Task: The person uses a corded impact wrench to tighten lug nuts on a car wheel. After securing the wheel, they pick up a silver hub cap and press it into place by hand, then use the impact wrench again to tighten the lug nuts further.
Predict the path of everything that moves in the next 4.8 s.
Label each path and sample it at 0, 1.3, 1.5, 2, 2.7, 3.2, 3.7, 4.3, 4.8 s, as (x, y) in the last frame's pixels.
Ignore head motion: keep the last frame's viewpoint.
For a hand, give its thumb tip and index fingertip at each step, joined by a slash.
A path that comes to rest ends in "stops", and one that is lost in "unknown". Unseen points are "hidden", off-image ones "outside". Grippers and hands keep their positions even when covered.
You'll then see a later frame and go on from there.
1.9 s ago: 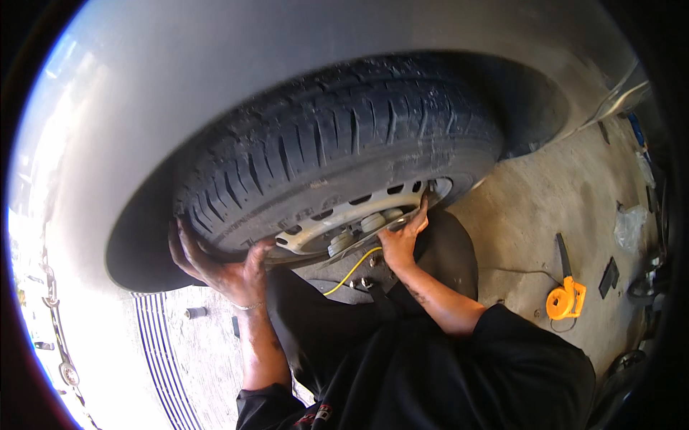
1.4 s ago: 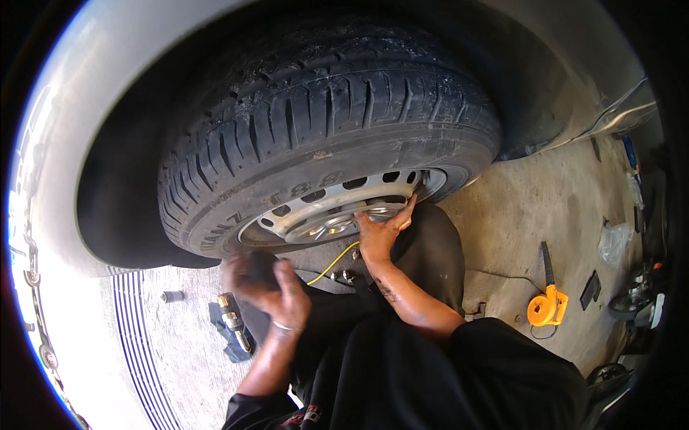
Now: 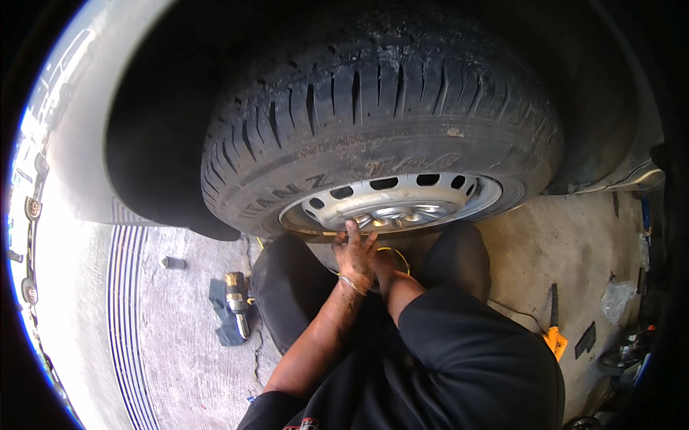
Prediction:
right hand: (363, 252)/(364, 244) (406, 218)/(410, 211) (406, 215)/(414, 209) (414, 211)/(416, 210) (420, 209)/(410, 207) (418, 207)/(402, 210) (424, 206)/(404, 214) (420, 206)/(399, 214) (418, 207)/(399, 211)

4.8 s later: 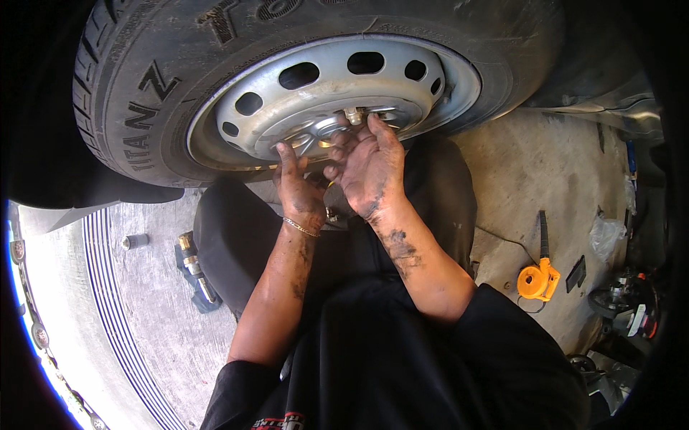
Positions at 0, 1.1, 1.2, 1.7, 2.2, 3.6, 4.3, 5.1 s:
left hand: (275, 148)/(295, 150) (306, 163)/(301, 160) (300, 169)/(302, 162) (314, 156)/(300, 157) (310, 168)/(291, 162) (290, 156)/(296, 157) (294, 157)/(293, 153) (294, 157)/(295, 160)
right hand: (370, 116)/(346, 124) (329, 216)/(333, 206) (331, 217)/(335, 207) (331, 215)/(333, 201) (327, 208)/(327, 192) (365, 145)/(374, 140) (360, 136)/(372, 135) (356, 133)/(361, 138)

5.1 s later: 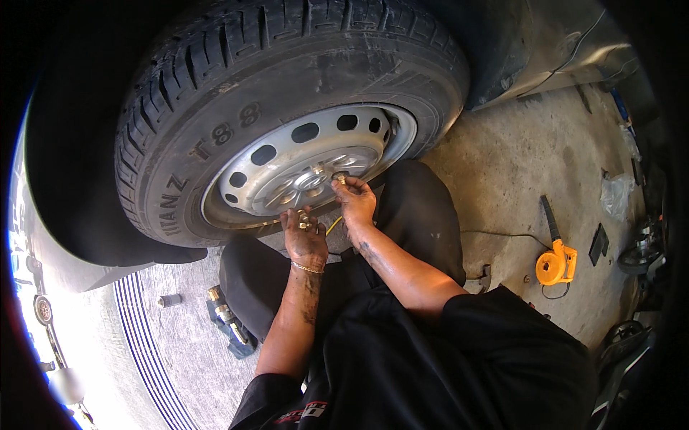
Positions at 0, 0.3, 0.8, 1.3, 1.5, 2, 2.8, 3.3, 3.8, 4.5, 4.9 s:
chrome lug nut: (304, 217) (304, 217) (305, 214) (297, 209) (292, 200) stops
chrome lug nut: (304, 226) (304, 225) (305, 224) hidden hidden hidden hidden (271, 222) (301, 220) (316, 194) (314, 194)
left hand: (290, 209)/(291, 211) (289, 209)/(291, 211) (293, 208)/(292, 211) (283, 209)/(296, 202) (273, 215)/(288, 205) (267, 214)/(288, 206) (262, 218)/(280, 211) (255, 221)/(283, 209) (255, 216)/(284, 212) (258, 215)/(284, 213) (260, 214)/(284, 212)
right hand: (336, 179)/(344, 181) (349, 174)/(332, 187) (354, 172)/(334, 188) (303, 213)/(307, 206) (297, 204)/(301, 203) (289, 202)/(293, 203) (294, 199)/(278, 211) (290, 195)/(277, 216) (297, 223)/(301, 216) (317, 198)/(323, 197) (314, 198)/(320, 195)

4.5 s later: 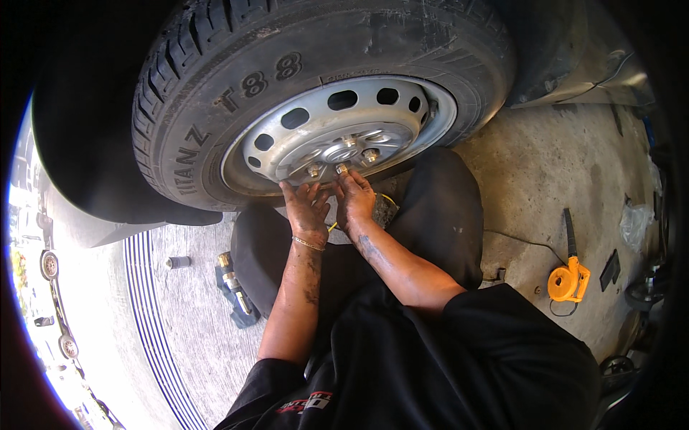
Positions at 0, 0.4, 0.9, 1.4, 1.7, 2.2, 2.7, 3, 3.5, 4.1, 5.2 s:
left hand: (280, 184)/(307, 185) (282, 182)/(307, 184) (283, 182)/(307, 184) (285, 181)/(307, 184) (285, 181)/(306, 184) (286, 180)/(306, 185) (286, 181)/(304, 185) (290, 182)/(305, 186) (285, 177)/(304, 182) (288, 172)/(309, 182) (291, 190)/(297, 186)
right hand: (343, 174)/(349, 173) (340, 173)/(346, 171) (350, 170)/(341, 169) (338, 171)/(334, 173) (338, 171)/(340, 174) (342, 168)/(338, 174) (343, 168)/(330, 179) (347, 168)/(328, 178) (347, 161)/(335, 172) (350, 196)/(351, 202) (319, 270)/(322, 266)

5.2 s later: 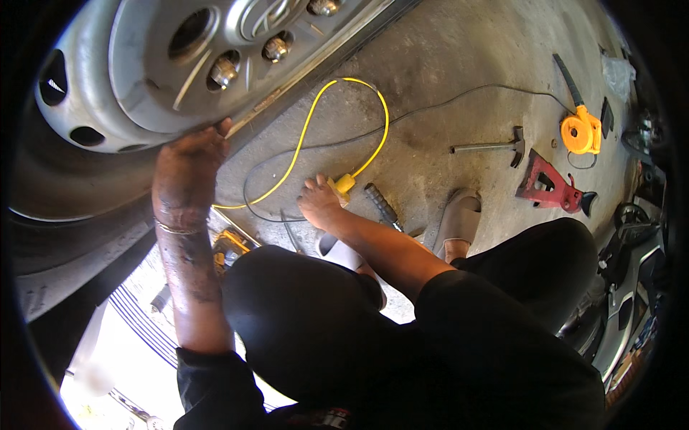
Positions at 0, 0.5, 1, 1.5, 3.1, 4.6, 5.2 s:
long chrome socket: (247, 315) (247, 315) (247, 315) (247, 315) (295, 193) (224, 53) (233, 57)
chrome lug nut: hidden (359, 42) outside stops
left hand: (211, 135)/(217, 124) (214, 125)/(220, 121) (323, 293)/(297, 248) (223, 348)/(200, 331) (262, 248)/(249, 223) (211, 32)/(266, 20) (208, 3)/(285, 34)
right hand: (307, 209)/(308, 203) (339, 49)/(345, 37) outside outside (315, 207)/(291, 187) (265, 55)/(277, 19) (276, 20)/(262, 53)

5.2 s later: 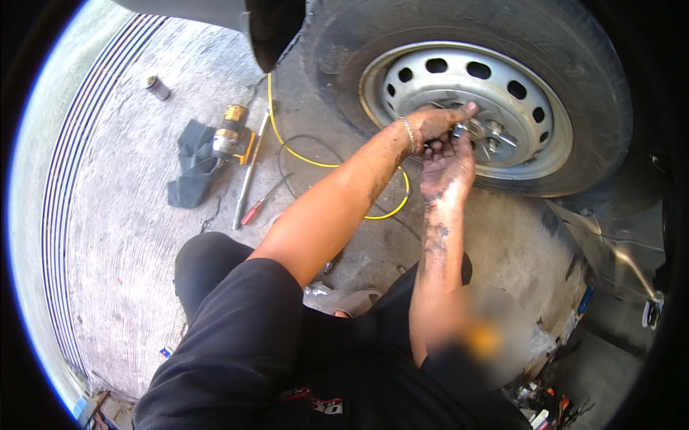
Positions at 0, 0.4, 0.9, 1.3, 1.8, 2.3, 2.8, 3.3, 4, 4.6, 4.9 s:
yellow impact wrench: (233, 134) (233, 134) (260, 130) (426, 215) (445, 219) (466, 200) (467, 191) (474, 195) (451, 189) (467, 178) (469, 172)
long chrome socket: (461, 128) (460, 121) (460, 121) (460, 121) (460, 121) (460, 121) (461, 122) (465, 124) (449, 120) (458, 119) (457, 117)
left hand: (474, 110)/(459, 138) (334, 118)/(305, 130) (245, 139)/(246, 105) (339, 204)/(377, 170) (402, 178)/(383, 160) (428, 155)/(432, 149) (449, 167)/(444, 149) (451, 167)/(462, 155) (454, 177)/(427, 127) (459, 158)/(441, 126) (456, 150)/(439, 125)
right hand: (468, 135)/(451, 132) (460, 149)/(424, 137) (349, 198)/(359, 179) (340, 217)/(353, 176) (393, 216)/(386, 200) (401, 192)/(433, 175) (407, 177)/(454, 167) (449, 198)/(464, 162) (385, 179)/(395, 169) (408, 166)/(454, 158) (410, 161)/(458, 153)

